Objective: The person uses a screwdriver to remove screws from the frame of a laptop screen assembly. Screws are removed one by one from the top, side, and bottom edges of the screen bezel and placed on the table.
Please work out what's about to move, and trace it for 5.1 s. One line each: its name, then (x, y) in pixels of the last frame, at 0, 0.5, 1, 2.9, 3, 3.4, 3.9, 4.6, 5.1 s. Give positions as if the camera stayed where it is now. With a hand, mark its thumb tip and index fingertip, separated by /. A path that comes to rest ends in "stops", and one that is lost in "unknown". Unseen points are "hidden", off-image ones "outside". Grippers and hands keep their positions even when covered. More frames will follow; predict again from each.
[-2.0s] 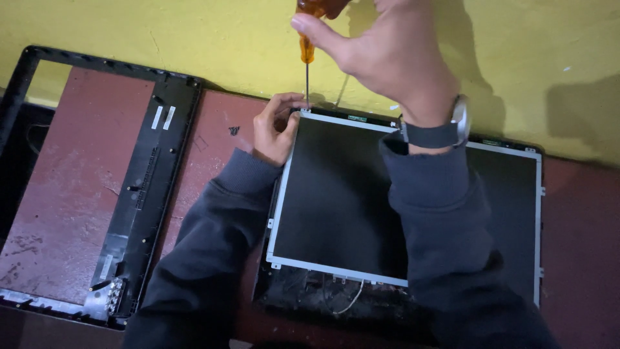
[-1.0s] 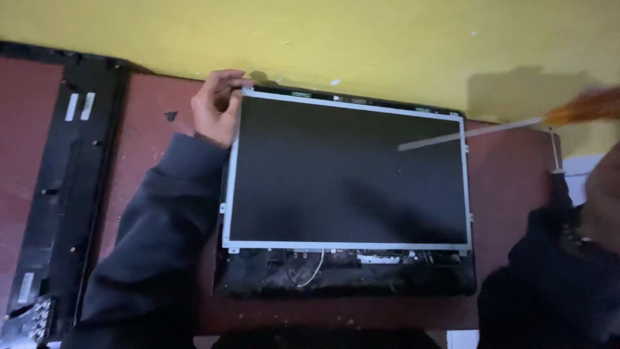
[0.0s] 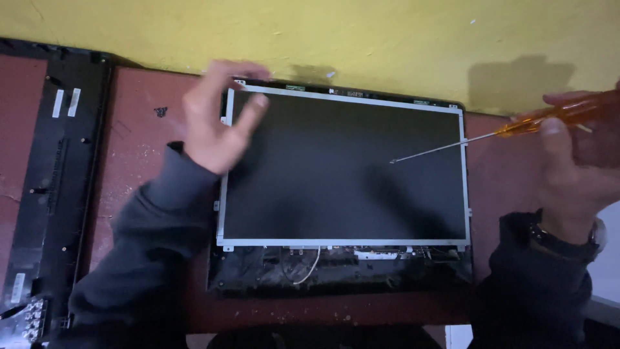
orange-handled screwdriver: (512, 129) (424, 126) (442, 119) (478, 103) (446, 71) (322, 15) (262, 58) (240, 61) (181, 55)
small black screw: (391, 162) (333, 173) (335, 160) hidden hidden (231, 72) (224, 114) stops
left hand: (262, 97)/(266, 78) (331, 178)/(341, 156) (323, 162)/(331, 158) (296, 117)/(302, 104) (273, 96)/(279, 84) (224, 71)/(226, 62) (204, 125)/(216, 109) (202, 138)/(212, 102) (220, 121)/(221, 112)
right hand: (550, 113)/(578, 95) (449, 107)/(495, 87) (480, 101)/(525, 72) (541, 141)/(505, 87) (491, 73)/(480, 59) outside (263, 56)/(302, 9) (234, 72)/(258, 19) (166, 36)/(167, 4)

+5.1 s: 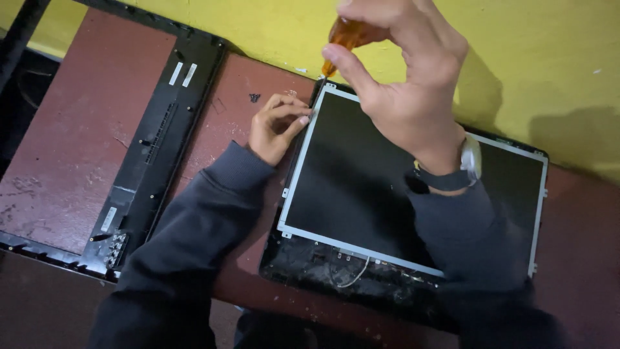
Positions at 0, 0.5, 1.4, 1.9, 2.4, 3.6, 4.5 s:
orange-handled screwdriver: (334, 56) (326, 51) (346, 49) (339, 49) hidden (342, 49) (342, 48)
right hand: (325, 38)/(347, 12) (314, 22)/(328, 2) (338, 14)/(356, 16) (332, 18)/(339, 3) unknown

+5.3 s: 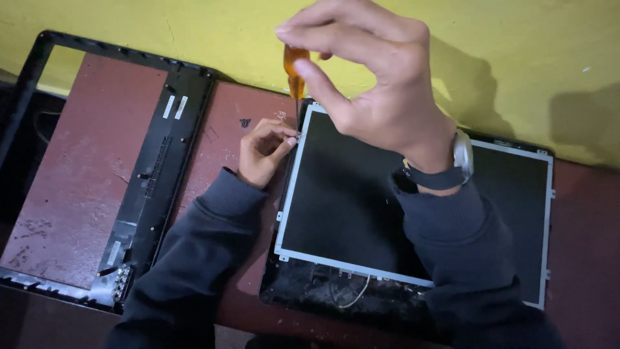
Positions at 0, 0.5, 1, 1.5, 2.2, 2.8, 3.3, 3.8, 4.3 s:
orange-handled screwdriver: (295, 81) (295, 92) (297, 87) (300, 94) stops
right hand: (292, 55)/(286, 39) (281, 64)/(285, 50) (287, 55)/(285, 43) (277, 62)/(287, 49) (284, 60)/(292, 51) (305, 52)/(301, 57) (299, 59)/(292, 49) (280, 69)/(295, 63) (291, 60)/(286, 53)

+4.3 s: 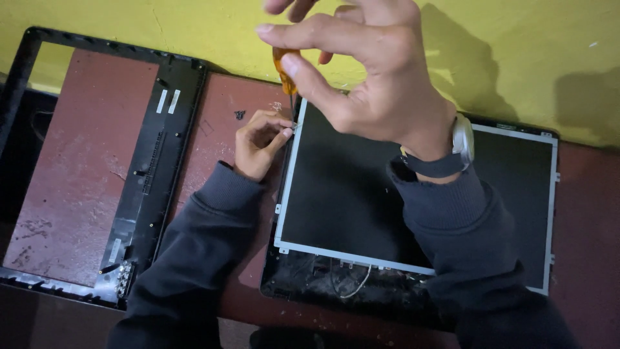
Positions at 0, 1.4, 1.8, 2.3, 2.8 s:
orange-handled screwdriver: (288, 81) (278, 70) (281, 85) (280, 90) (294, 71)
right hand: (275, 45)/(268, 37) (269, 55)/(263, 37) (263, 58)/(267, 43) (251, 68)/(271, 55) (277, 66)/(281, 44)

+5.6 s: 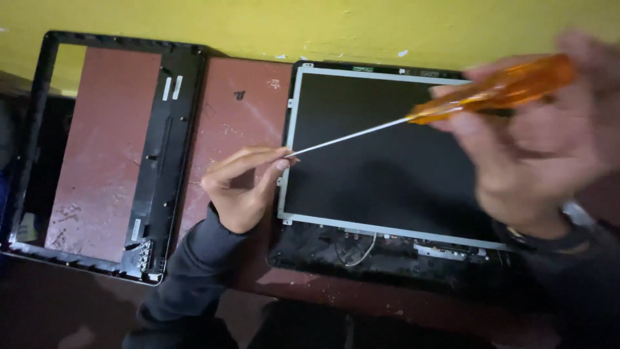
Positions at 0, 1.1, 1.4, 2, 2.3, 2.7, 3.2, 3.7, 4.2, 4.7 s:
orange-handled screwdriver: (431, 111) (284, 148) (286, 145) (415, 134) (529, 150) (536, 168) (517, 160) (524, 165) (472, 155) (455, 152)
small black screw: (288, 157) (263, 180) (247, 176) (332, 163) (401, 165) (410, 177) (384, 175) (384, 177) (378, 175) (375, 176)
left hand: (289, 163)/(288, 153) (278, 204)/(261, 167) (278, 204)/(258, 166) (316, 191)/(291, 152) (364, 199)/(345, 158) (382, 190)/(380, 158) (385, 181)/(386, 167) (384, 179)/(387, 170) (379, 179)/(389, 165) (367, 191)/(390, 168)
right hand: (454, 109)/(574, 45) (288, 160)/(296, 108) (290, 158)/(298, 105) (419, 141)/(469, 89) (541, 153)/outside (552, 171)/outside (539, 167)/(558, 131) (548, 172)/(565, 136) (485, 157)/(571, 105) (464, 153)/(531, 97)

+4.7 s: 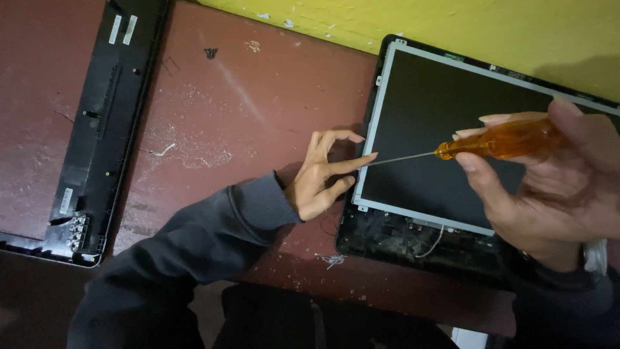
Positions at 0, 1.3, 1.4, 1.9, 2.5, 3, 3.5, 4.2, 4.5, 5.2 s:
orange-handled screwdriver: (455, 149) (467, 150) (462, 150) (449, 145) (444, 146) (444, 144) (445, 144) (440, 144) (434, 138) (439, 140)
small black screw: (361, 166) (364, 162) (363, 164) (360, 166) (360, 168) (359, 167) (359, 167) (363, 163) (368, 165) (374, 163)
left hand: (347, 179)/(374, 157) (358, 165)/(364, 156) (359, 167)/(364, 159) (348, 164)/(365, 155) (352, 168)/(366, 158) (357, 171)/(364, 157) (357, 172)/(364, 158) (357, 170)/(363, 152) (359, 167)/(363, 159) (358, 169)/(361, 162)
right hand: (460, 152)/(549, 101) (476, 154)/(578, 108) (471, 156)/(568, 107) (456, 154)/(528, 98) (445, 154)/(520, 94) (446, 154)/(525, 89) (448, 153)/(523, 91) (438, 153)/(510, 93) (433, 138)/(478, 88) (453, 151)/(454, 127)

